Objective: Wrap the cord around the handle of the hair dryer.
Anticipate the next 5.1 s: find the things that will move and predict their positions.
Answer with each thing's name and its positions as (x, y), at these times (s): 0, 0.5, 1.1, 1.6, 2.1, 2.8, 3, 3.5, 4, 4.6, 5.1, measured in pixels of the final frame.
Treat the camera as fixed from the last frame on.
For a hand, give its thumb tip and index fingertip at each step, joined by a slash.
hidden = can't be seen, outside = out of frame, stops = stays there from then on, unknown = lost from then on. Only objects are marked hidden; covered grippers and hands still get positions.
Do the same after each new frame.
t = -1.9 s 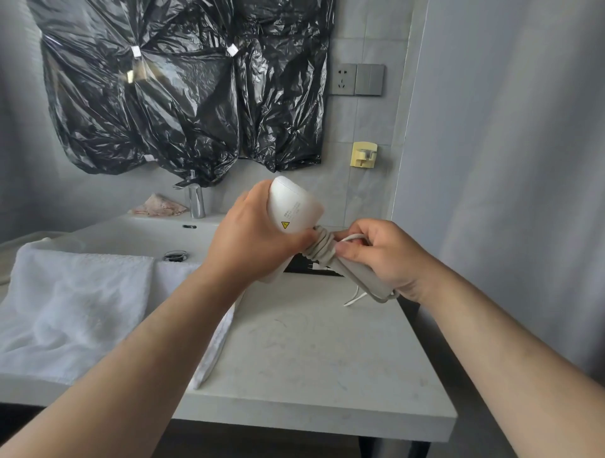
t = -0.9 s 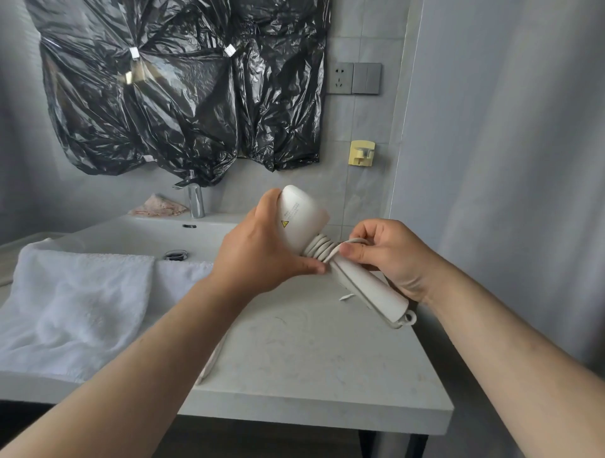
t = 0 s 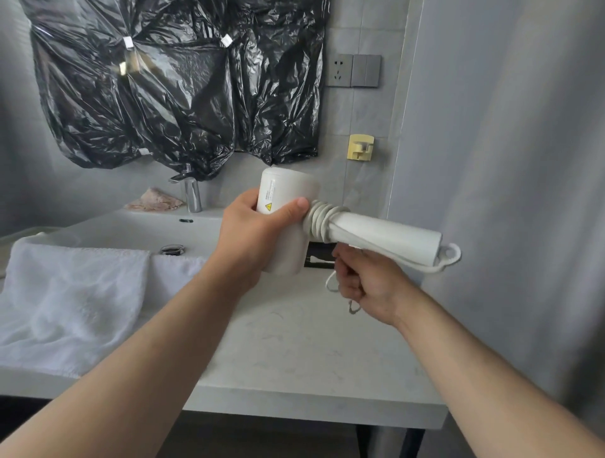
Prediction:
white corded hair dryer: (312, 221) (293, 220) (300, 234) (307, 246) (311, 248) (309, 265) (308, 265) (306, 257) (305, 244) (298, 244) (298, 250)
left hand: (309, 203)/(291, 209) (292, 205)/(261, 205) (303, 219)/(266, 207) (313, 231)/(277, 214) (331, 278)/(273, 189) (318, 267)/(306, 207) (319, 266)/(307, 204) (303, 235)/(292, 232) (296, 224)/(286, 234) (298, 228)/(264, 220) (305, 236)/(270, 219)
right hand: (336, 251)/(336, 256) (319, 252)/(324, 262) (326, 262)/(334, 265) (323, 263)/(329, 261) (327, 261)/(344, 258) (323, 288)/(325, 291) (332, 280)/(328, 280) (340, 251)/(337, 242) (336, 264)/(329, 280) (329, 266)/(333, 255) (321, 261)/(324, 233)

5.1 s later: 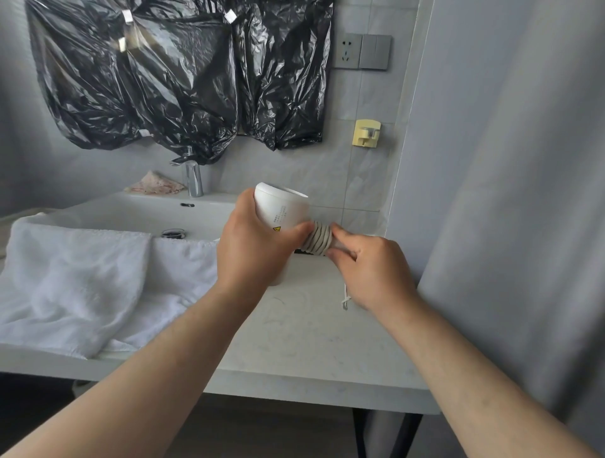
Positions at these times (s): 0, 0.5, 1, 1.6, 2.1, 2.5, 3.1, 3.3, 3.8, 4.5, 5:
white corded hair dryer: (302, 234) (294, 224) (303, 246) (309, 246) (315, 242) (304, 222) (291, 217) (294, 221) (306, 240) (309, 250) (312, 251)
left hand: (310, 219)/(274, 201) (298, 208)/(261, 197) (313, 232)/(280, 198) (313, 230)/(293, 207) (314, 223)/(297, 210) (298, 199)/(277, 202) (289, 199)/(255, 192) (297, 207)/(261, 191) (310, 225)/(282, 183) (312, 229)/(289, 212) (313, 230)/(295, 218)
right hand: (326, 246)/(329, 218) (320, 255)/(313, 228) (327, 252)/(343, 251) (348, 251)/(345, 245) (351, 237)/(349, 235) (329, 242)/(332, 232) (320, 248)/(320, 269) (323, 250)/(330, 271) (329, 247)/(342, 245) (336, 247)/(338, 270) (352, 243)/(342, 266)

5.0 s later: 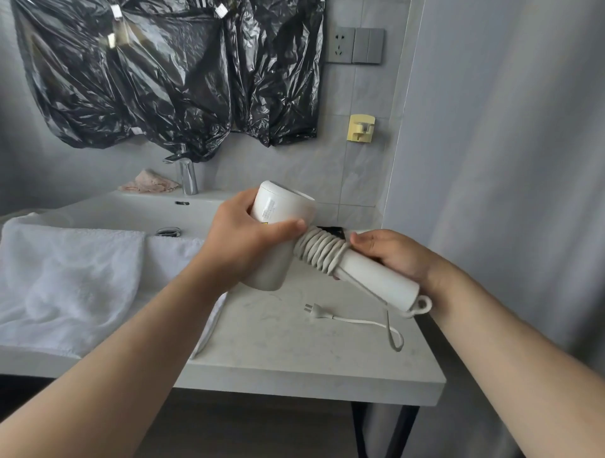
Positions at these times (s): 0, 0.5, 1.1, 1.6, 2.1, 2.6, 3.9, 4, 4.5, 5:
white corded hair dryer: (306, 246) (303, 235) (287, 227) (290, 238) (293, 241) (301, 248) (280, 218) (280, 224) (293, 234) (298, 248)
left hand: (306, 224)/(289, 213) (293, 213)/(279, 216) (282, 207)/(254, 205) (294, 220)/(267, 205) (298, 224)/(274, 211) (302, 227)/(285, 214) (272, 196)/(249, 200) (273, 202)/(247, 201) (294, 216)/(267, 198) (297, 227)/(280, 215)
right hand: (346, 237)/(337, 260) (334, 249)/(336, 249) (319, 261)/(331, 283) (330, 250)/(324, 253) (326, 255)/(324, 255) (338, 265)/(338, 246) (315, 259)/(314, 287) (313, 259)/(327, 280) (328, 248)/(331, 248) (342, 252)/(341, 248)

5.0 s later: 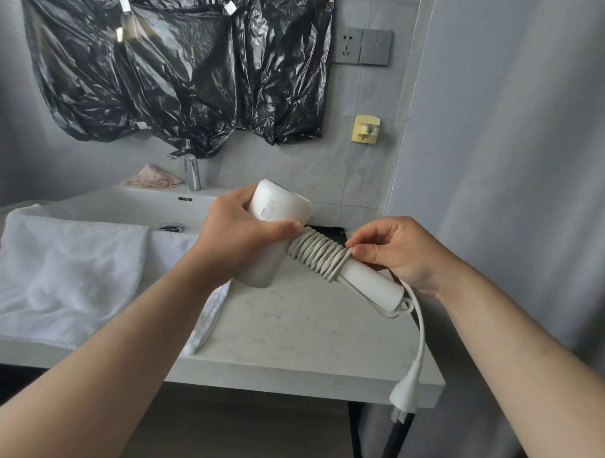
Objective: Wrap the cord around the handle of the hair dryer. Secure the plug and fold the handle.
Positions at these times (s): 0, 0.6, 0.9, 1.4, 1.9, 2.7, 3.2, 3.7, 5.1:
white corded hair dryer: (302, 246) (309, 245) (308, 247) (302, 241) (300, 240) (301, 257) (318, 276) (326, 304) (312, 306)
left hand: (303, 225)/(286, 213) (302, 221)/(290, 219) (302, 223)/(286, 230) (293, 218)/(274, 221) (294, 221)/(267, 217) (298, 240)/(275, 237) (313, 259)/(289, 243) (317, 321)/(292, 286) (304, 287)/(306, 283)
right hand: (346, 251)/(346, 247) (363, 253)/(358, 243) (347, 269)/(358, 260) (340, 261)/(331, 276) (336, 277)/(348, 293) (347, 235)/(356, 265) (366, 231)/(375, 265) (323, 245)/(342, 250) (321, 273)/(326, 279)

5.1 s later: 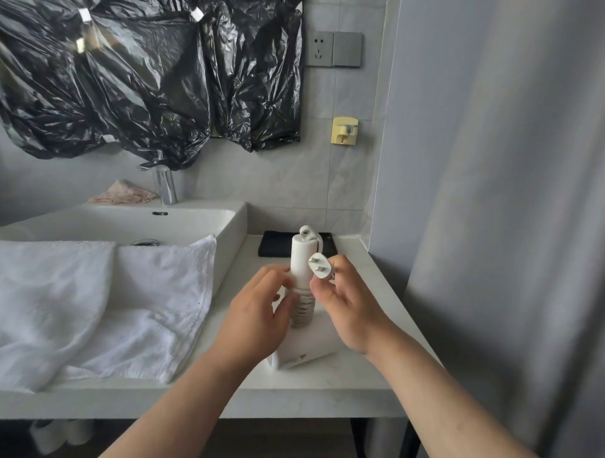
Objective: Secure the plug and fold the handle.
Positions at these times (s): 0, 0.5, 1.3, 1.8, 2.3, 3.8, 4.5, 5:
white corded hair dryer: (302, 312) (303, 311) (302, 312) (302, 312) (303, 315) (297, 324) stops
left hand: (292, 292)/(294, 287) (290, 292)/(288, 293) (290, 291)/(295, 291) (300, 275)/(288, 283) (295, 288)/(295, 291) (287, 284)/(297, 291) (286, 287)/(285, 290) (283, 281)/(283, 284)
right hand: (310, 272)/(316, 280) (327, 282)/(321, 282) (317, 286)/(319, 281) (316, 293)/(317, 282) (315, 290)/(323, 282) (300, 288)/(310, 289) (302, 296)/(306, 279) (300, 293)/(302, 271)

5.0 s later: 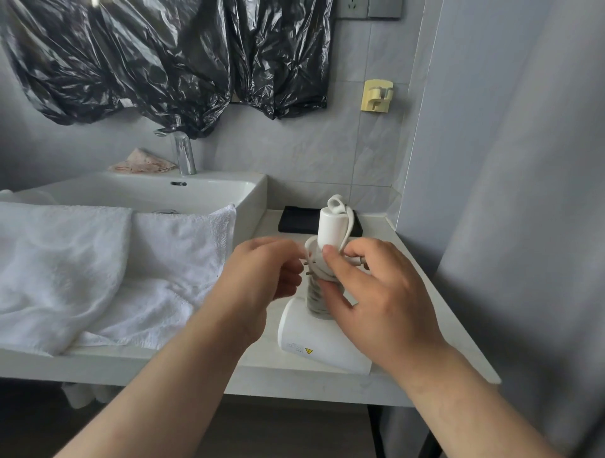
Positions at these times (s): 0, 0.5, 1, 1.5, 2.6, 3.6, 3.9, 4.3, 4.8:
white corded hair dryer: (322, 303) (324, 302) (326, 297) (327, 296) (328, 295) stops
left hand: (311, 254)/(311, 257) (323, 279)/(316, 273) (303, 281)/(314, 279) (318, 278)/(318, 279) (320, 292)/(320, 302) (303, 302)/(298, 309) (312, 321)/(304, 335) (324, 340)/(308, 360) (323, 335)/(305, 352)
right hand: (331, 268)/(334, 244) (333, 273)/(326, 257) (337, 263)/(339, 243) (333, 261)/(330, 244) (327, 258)/(320, 253) (329, 250)/(333, 269) (328, 252)/(323, 252) (326, 255)/(330, 258) (310, 252)/(311, 249)

